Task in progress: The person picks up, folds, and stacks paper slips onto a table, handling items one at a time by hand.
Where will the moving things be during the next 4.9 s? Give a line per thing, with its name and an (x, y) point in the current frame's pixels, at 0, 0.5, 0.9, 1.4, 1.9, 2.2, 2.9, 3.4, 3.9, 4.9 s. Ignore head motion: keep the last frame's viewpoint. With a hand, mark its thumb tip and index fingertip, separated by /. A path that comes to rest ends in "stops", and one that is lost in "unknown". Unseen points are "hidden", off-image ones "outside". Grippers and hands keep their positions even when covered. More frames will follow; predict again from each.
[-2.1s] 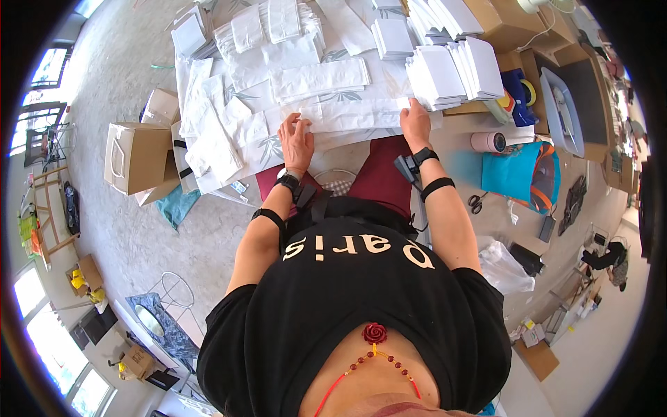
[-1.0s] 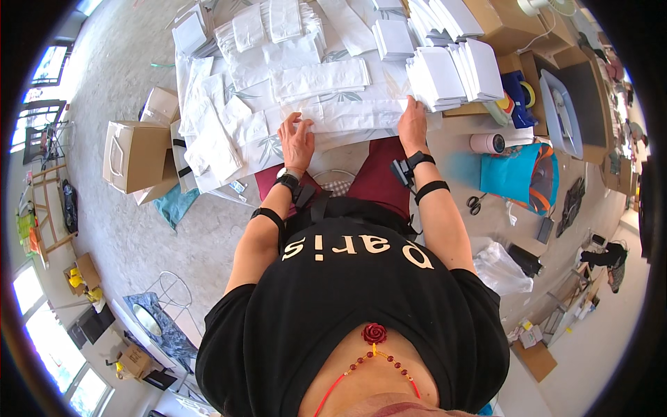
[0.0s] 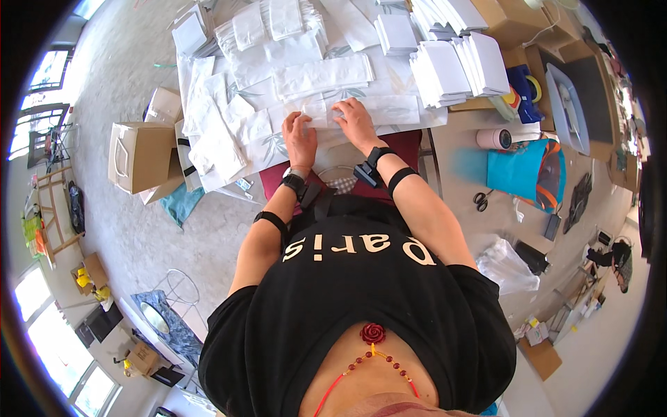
left hand: (309, 129)/(309, 119) (303, 116)/(300, 112) (313, 114)/(312, 108) (320, 112)/(319, 106) (336, 110)/(333, 107) (316, 109)/(319, 107) (327, 113)/(318, 108) (332, 120)/(331, 106) (333, 121)/(330, 107) (333, 122)/(325, 105)
right hand: (336, 119)/(334, 108) (329, 126)/(327, 106) (329, 127)/(326, 106) (331, 126)/(329, 100) (365, 108)/(369, 103) (366, 114)/(374, 102) (372, 113)/(379, 101) (372, 113)/(379, 101) (409, 115)/(424, 110) (410, 112)/(416, 114)

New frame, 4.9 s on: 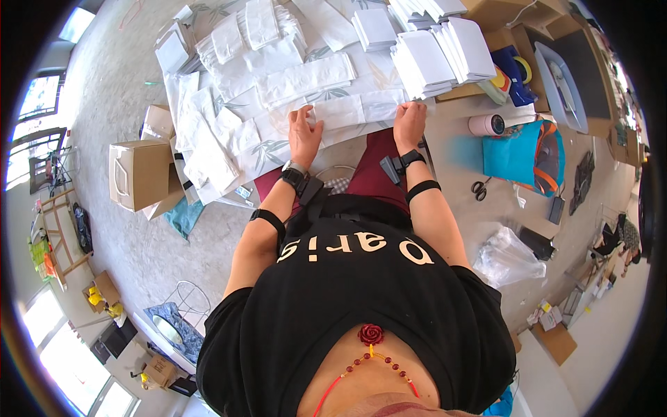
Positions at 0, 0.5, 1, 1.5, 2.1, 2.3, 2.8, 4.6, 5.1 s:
white paper slip: (360, 107) (359, 108) (353, 107) (343, 106) (343, 106) (343, 105) (334, 107) (346, 103) (346, 103)
left hand: (320, 124)/(311, 108) (318, 114)/(309, 113) (309, 109)/(305, 113) (299, 113)/(294, 117) (298, 113)/(294, 118) (298, 112)/(293, 116) (302, 124)/(300, 108) (305, 127)/(298, 106) (320, 92)/(321, 83)
right hand: (398, 106)/(404, 107) (398, 106)/(409, 104) (390, 106)/(401, 101) (382, 104)/(391, 99) (385, 101)/(389, 101) (385, 101)/(390, 98) (338, 118)/(335, 104) (343, 117)/(343, 97) (321, 143)/(319, 116)

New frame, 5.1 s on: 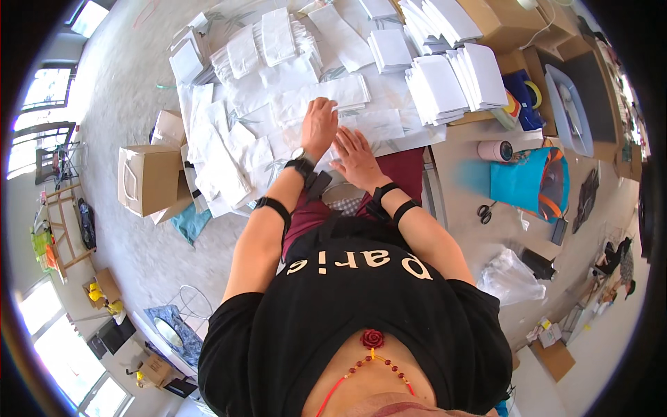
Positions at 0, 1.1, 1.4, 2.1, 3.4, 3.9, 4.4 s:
white paper slip: (320, 97) (348, 93) (337, 93) (296, 134) (310, 137) (314, 146) (315, 144)
left hand: (334, 113)/(336, 104) (342, 92)/(339, 91) (302, 91)/(307, 90) (284, 131)/(282, 129) (275, 150)/(273, 149) (280, 167)/(269, 170) (285, 166)/(270, 163)
right hand: (333, 163)/(332, 136) (331, 165)/(334, 140) (334, 157)/(333, 137) (290, 133)/(292, 126) (343, 133)/(343, 131) (358, 134)/(363, 134) (361, 135)/(364, 134)

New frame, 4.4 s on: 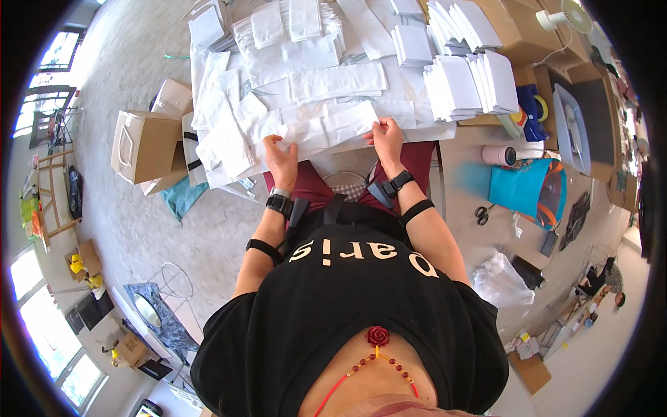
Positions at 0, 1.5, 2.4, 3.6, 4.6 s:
white paper slip: (379, 111) (379, 111) (379, 111) (380, 114) (355, 113)
white paper slip: (324, 126) (326, 114) (325, 113) (320, 117) (315, 114)
left hand: (292, 143)/(277, 138) (284, 119)/(269, 112) (278, 121)/(267, 111) (367, 123)/(367, 106) (349, 102)/(352, 110)
right hand: (373, 122)/(375, 122) (370, 122)/(374, 126) (357, 125)/(359, 118) (407, 119)/(414, 112) (360, 119)/(363, 111)

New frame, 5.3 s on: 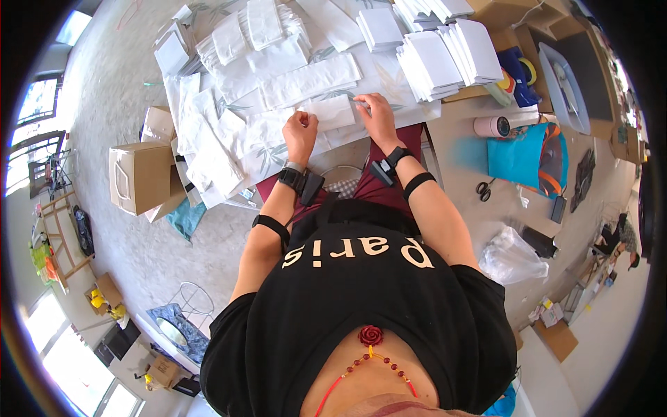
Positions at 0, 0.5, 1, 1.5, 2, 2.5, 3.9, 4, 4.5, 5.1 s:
white paper slip: (277, 126) (277, 126) (277, 126) (277, 126) (260, 136) (234, 158) (323, 118) (324, 117) (324, 116) (314, 120)
left hand: (313, 116)/(308, 120) (311, 118)/(307, 122) (311, 118)/(308, 123) (281, 123)/(269, 121) (255, 137)/(247, 139) (265, 121)/(258, 121) (296, 136)/(291, 127) stops
right hand: (359, 107)/(357, 100) (349, 108)/(346, 98) (348, 112)/(344, 98) (350, 122)/(343, 98) (353, 122)/(345, 97) (309, 119)/(319, 96) (393, 90)/(393, 90) (394, 92)/(393, 92) (396, 97)/(398, 96) (354, 106)/(350, 96)

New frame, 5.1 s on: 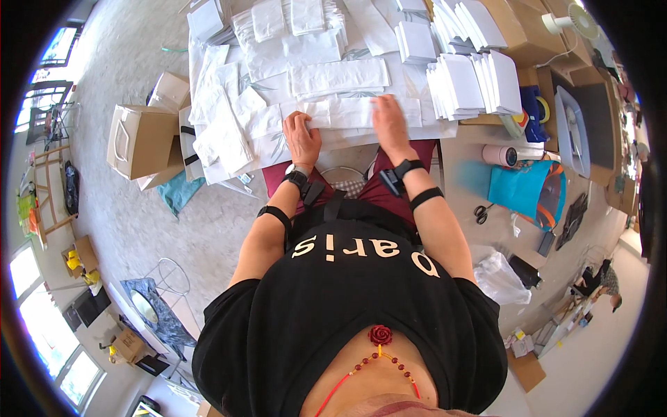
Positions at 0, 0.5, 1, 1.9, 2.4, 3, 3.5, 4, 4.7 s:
white paper slip: (354, 113) (362, 109) (363, 110) (368, 110) (368, 110) (367, 110) (367, 111) (367, 111) (379, 107)
left hand: (311, 129)/(308, 118) (310, 128)/(305, 118) (308, 115)/(305, 114) (328, 113)/(323, 109) (338, 112)/(332, 104) (346, 131)/(340, 106) (338, 129)/(325, 102) (333, 127)/(337, 111) (347, 99)/(350, 91)
right hand: (377, 110)/(376, 100) (336, 116)/(335, 110) (334, 121)/(331, 106) (336, 122)/(332, 100) (370, 105)/(376, 98) (369, 111)/(374, 99) (368, 111)/(375, 98) (370, 113)/(375, 98) (355, 123)/(354, 117)

